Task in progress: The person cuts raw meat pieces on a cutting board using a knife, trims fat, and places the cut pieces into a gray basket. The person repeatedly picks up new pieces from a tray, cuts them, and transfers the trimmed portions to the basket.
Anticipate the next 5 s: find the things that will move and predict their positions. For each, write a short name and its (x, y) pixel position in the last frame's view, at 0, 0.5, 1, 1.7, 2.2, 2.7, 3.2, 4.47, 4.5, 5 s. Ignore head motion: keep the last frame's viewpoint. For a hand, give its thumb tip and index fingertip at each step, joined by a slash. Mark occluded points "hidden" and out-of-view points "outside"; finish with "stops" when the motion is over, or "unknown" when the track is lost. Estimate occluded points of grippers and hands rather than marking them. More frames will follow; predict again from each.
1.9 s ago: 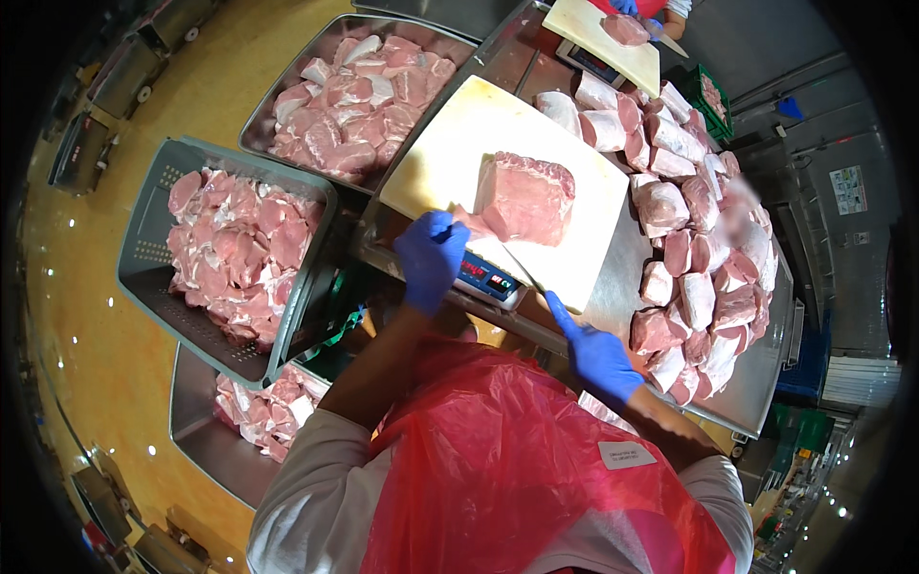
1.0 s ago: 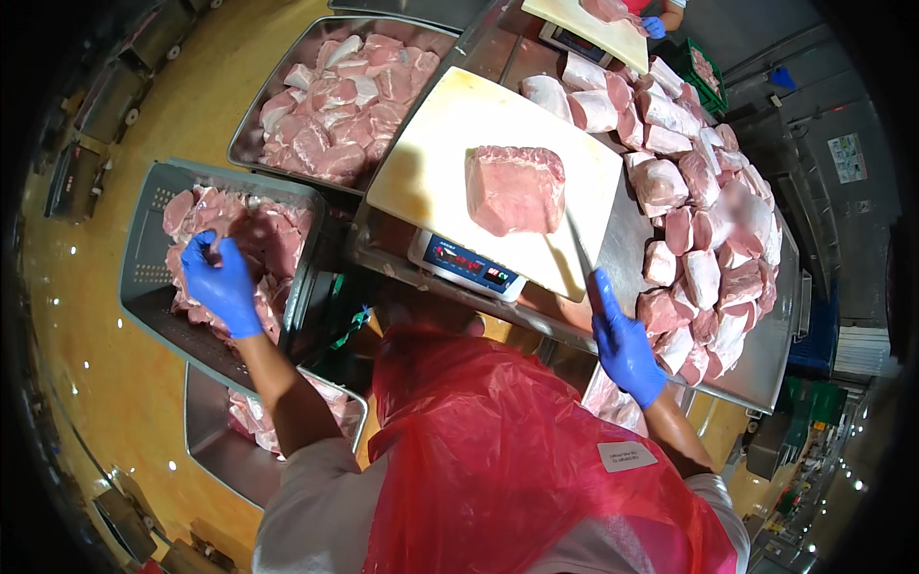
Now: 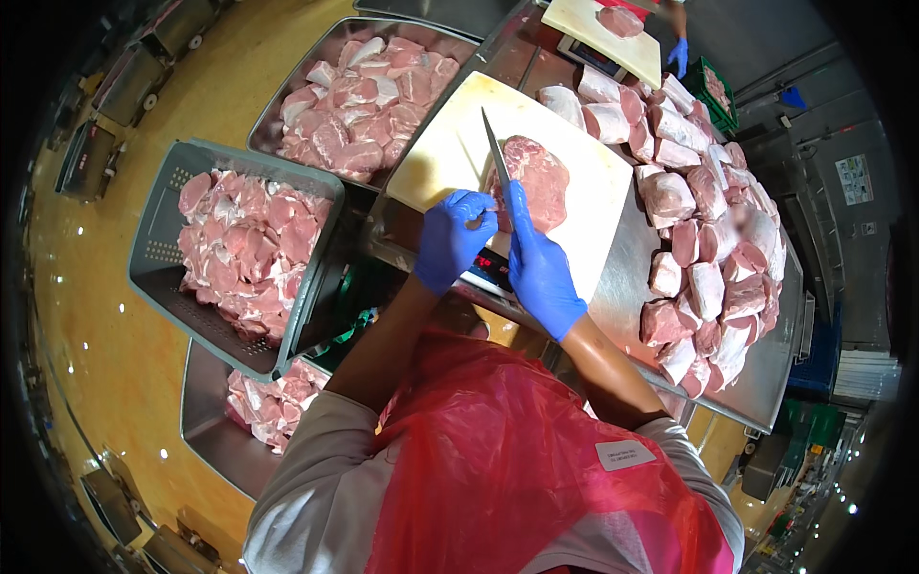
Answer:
black-handled knife: (504, 179) (562, 284) (489, 206) (616, 235) (615, 232) (521, 185) (565, 241) (499, 200) (498, 200) (585, 280)
left hand: (491, 215)/(489, 203) (449, 219)/(446, 217) (481, 241)/(478, 235) (395, 188)/(378, 155) (495, 214)/(511, 201) (513, 228)/(512, 221) (507, 218)/(502, 212) (424, 169)/(427, 148) (487, 172)/(494, 152) (548, 192)/(546, 182)
right hand: (518, 250)/(519, 186) (613, 337)/(576, 295) (534, 255)/(503, 210) (603, 264)/(631, 222) (605, 278)/(626, 235) (533, 228)/(537, 182) (579, 284)/(581, 238) (541, 263)/(513, 211) (540, 260)/(511, 209) (625, 326)/(595, 286)

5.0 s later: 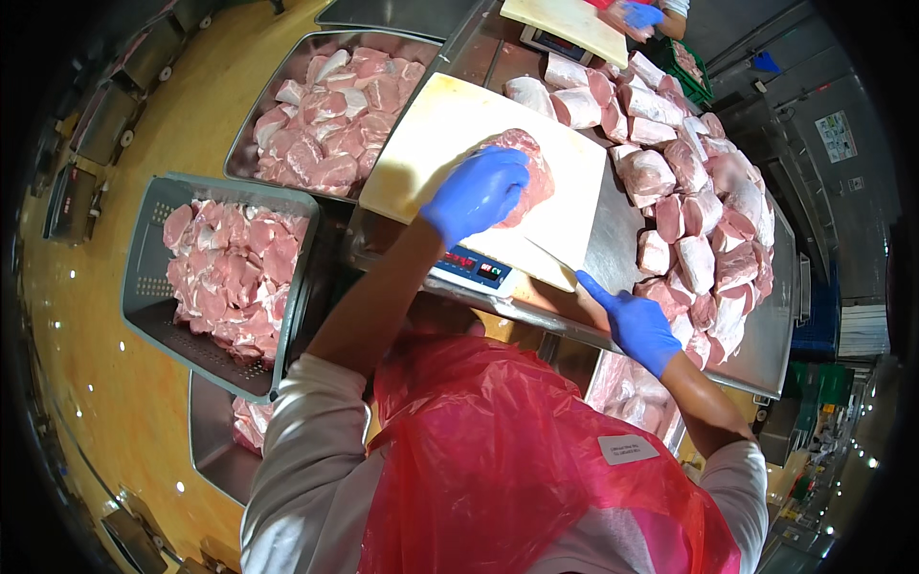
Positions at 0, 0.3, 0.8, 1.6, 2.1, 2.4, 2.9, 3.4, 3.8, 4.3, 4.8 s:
black-handled knife: (570, 270) (540, 230) (513, 239) (603, 180) (532, 226) (585, 222) (592, 189) (639, 351) (635, 435) (649, 409) (644, 295)
squarish pork loin chunk: (511, 177) (508, 176) (505, 179) (505, 179) (485, 180) (483, 178) (400, 104) hidden hidden hidden hidden
oblong pork loin chunk: hidden hidden hidden hidden hidden hidden hidden (721, 274) (698, 264) (689, 266) (517, 181)
left hand: (522, 185)/(518, 176) (502, 221)/(491, 220) (463, 229)/(454, 227) (336, 194)/(324, 167) (461, 169)/(474, 139) (434, 187)/(434, 160) (371, 124)/(387, 109) (646, 213)/(662, 190) (679, 281)/(700, 271) (683, 240)/(682, 230) (461, 192)/(446, 196)
right hand: (616, 312)/(581, 275) (570, 292)/(556, 243) (559, 286)/(524, 240) (595, 184)/(586, 194) (528, 237)/(511, 233) (575, 225)/(564, 214) (574, 213)/(559, 188) (627, 360)/(616, 355) (629, 434)/(622, 425) (644, 410)/(636, 403) (629, 313)/(620, 314)

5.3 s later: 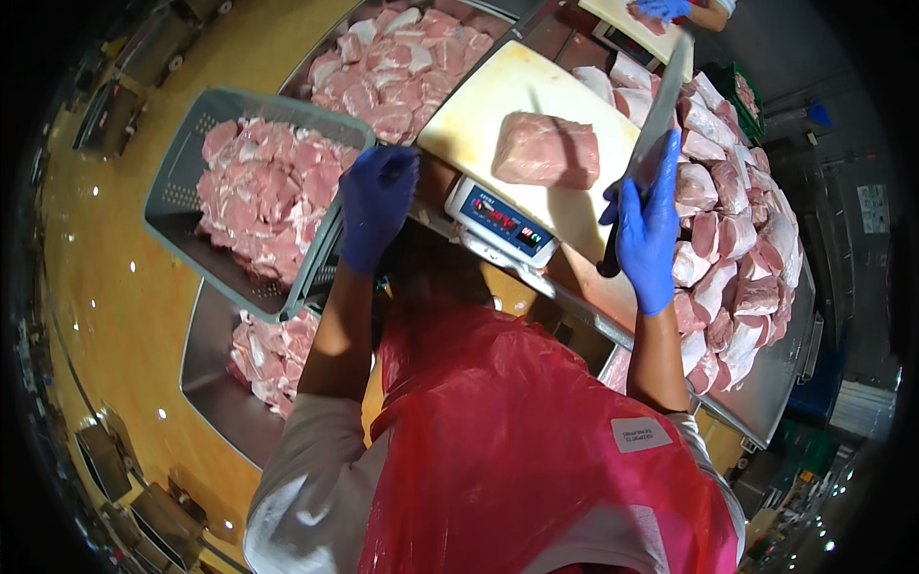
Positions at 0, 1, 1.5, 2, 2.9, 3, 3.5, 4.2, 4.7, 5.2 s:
black-handled knife: (645, 155) (637, 200) (638, 337) (716, 212) (648, 437) (638, 457) (667, 433) (689, 269) (675, 262) (671, 166)
oblong pork loin chunk: (547, 151) (571, 157) (503, 217) (220, 374) hidden hidden hidden hidden hidden hidden
fat-backed pork loin chunk: (761, 302) (761, 302) (761, 302) (761, 302) (761, 302) (761, 298) (731, 293) (599, 161) (574, 143) (551, 146)
left hand: (411, 166)/(408, 156) (557, 169)/(559, 153) (453, 223)/(472, 219) (253, 373)/(258, 362) (730, 309)/(740, 274) (744, 313)/(753, 272) (716, 286)/(721, 279) (614, 190)/(614, 157) (503, 149)/(514, 141) (524, 142)/(513, 127)
right hand: (627, 185)/(669, 134) (618, 233)/(652, 196) (637, 332)/(650, 325) (715, 200)/(710, 203) (639, 433)/(643, 434) (630, 450)/(633, 451) (659, 428)/(659, 426) (679, 272)/(679, 266) (665, 265)/(668, 253) (657, 187)/(695, 148)

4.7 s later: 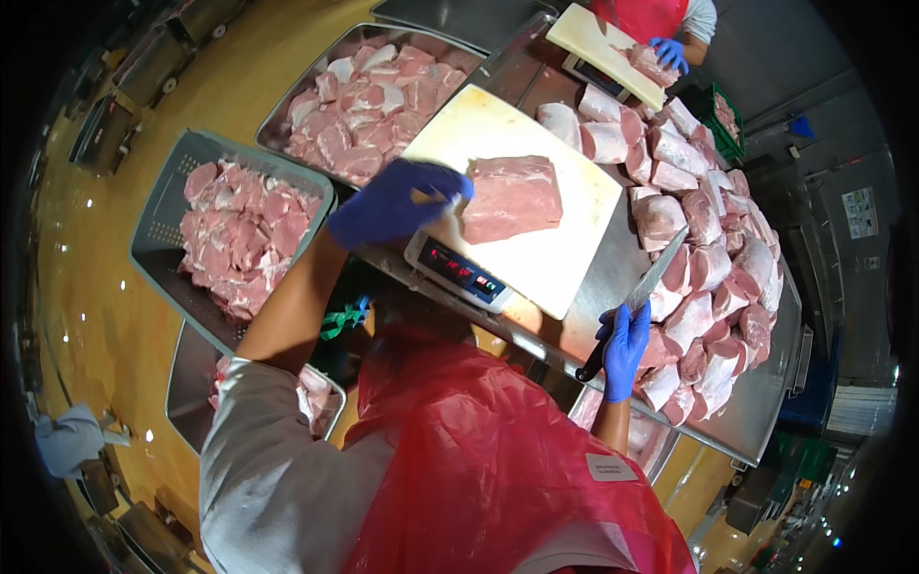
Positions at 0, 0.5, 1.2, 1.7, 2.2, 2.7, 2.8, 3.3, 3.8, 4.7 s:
black-handled knife: (635, 301) (618, 211) (505, 259) (465, 196) (592, 294) (581, 245) (597, 233) (626, 266) (594, 255) (483, 236)
thin pork slice: hidden hidden (477, 230) (464, 239) (302, 227) hidden hidden hidden hidden hidden
left hand: (445, 205)/(457, 196) (467, 196)/(457, 181) (477, 240)/(471, 233) (452, 235)/(450, 238) (266, 220)/(274, 212) (439, 172)/(440, 144) (493, 185)/(481, 143) (485, 246)/(515, 252) (521, 249)/(514, 202) (466, 220)/(461, 214)
right hand: (623, 305)/(628, 292) (602, 234)/(645, 189) (539, 299)/(513, 250) (514, 254)/(486, 204) (613, 332)/(603, 294) (570, 263)/(603, 218) (584, 247)/(621, 209) (614, 281)/(646, 249) (581, 280)/(610, 241) (504, 286)/(491, 226)

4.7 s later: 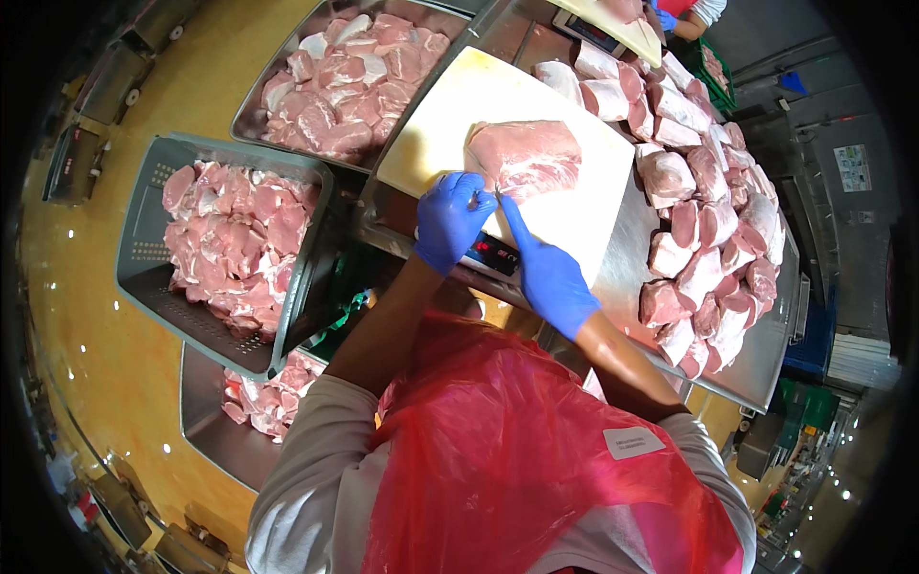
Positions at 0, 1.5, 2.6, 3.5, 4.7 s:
black-handled knife: (505, 210) (598, 232) (539, 260) (549, 269) (653, 266)
fat-backed pork loin chunk: (524, 159) (525, 163) (525, 163) (525, 163) outside
left hand: (484, 193)/(479, 188) (196, 194)/(186, 172) (444, 170)/(437, 154) (412, 168)/(401, 175) (493, 11)/outside
right hand: (530, 260)/(514, 198) (590, 267)/(618, 209) (573, 326)/(555, 266) (589, 331)/(570, 276) (651, 265)/(640, 251)

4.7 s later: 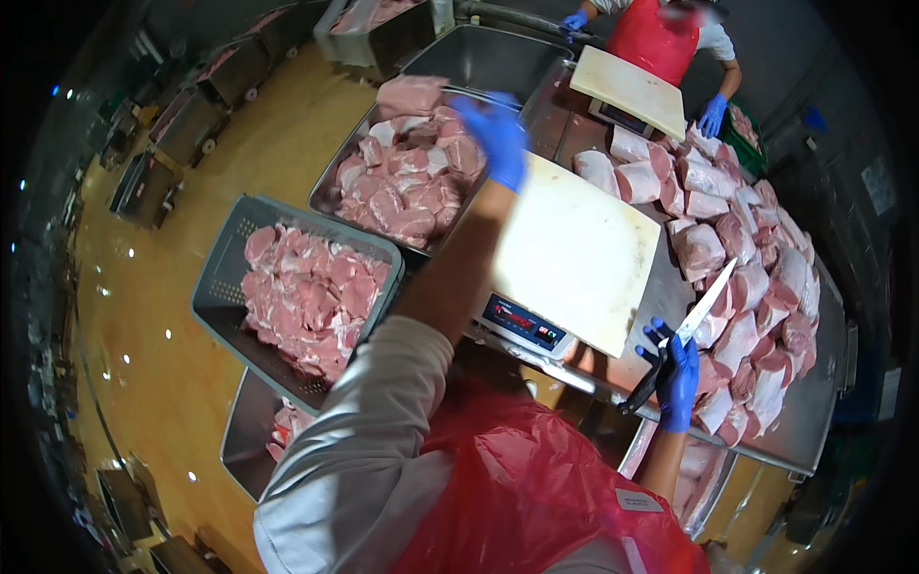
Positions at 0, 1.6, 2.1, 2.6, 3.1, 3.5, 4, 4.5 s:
black-handled knife: (681, 336) (636, 509) (656, 498) (671, 466) (681, 326) (676, 320) (661, 297) (646, 253)
long pork loin piece: hidden (734, 336) (732, 340) (713, 372) (636, 284) (557, 248) (557, 249) (569, 258)
left hand: (536, 117)/(526, 98) (721, 320)/(718, 314) (719, 362)/(736, 318) (711, 369)/(711, 366) (610, 280)/(603, 230) (419, 247)/(417, 227) (499, 257)/(505, 198) (533, 297)/(522, 255)
right hand: (678, 334)/(669, 323) (634, 504)/(629, 502) (650, 496)/(645, 494) (669, 465)/(666, 457) (682, 322)/(676, 320) (673, 312)/(666, 313) (655, 296)/(647, 294) (636, 258)/(628, 268)

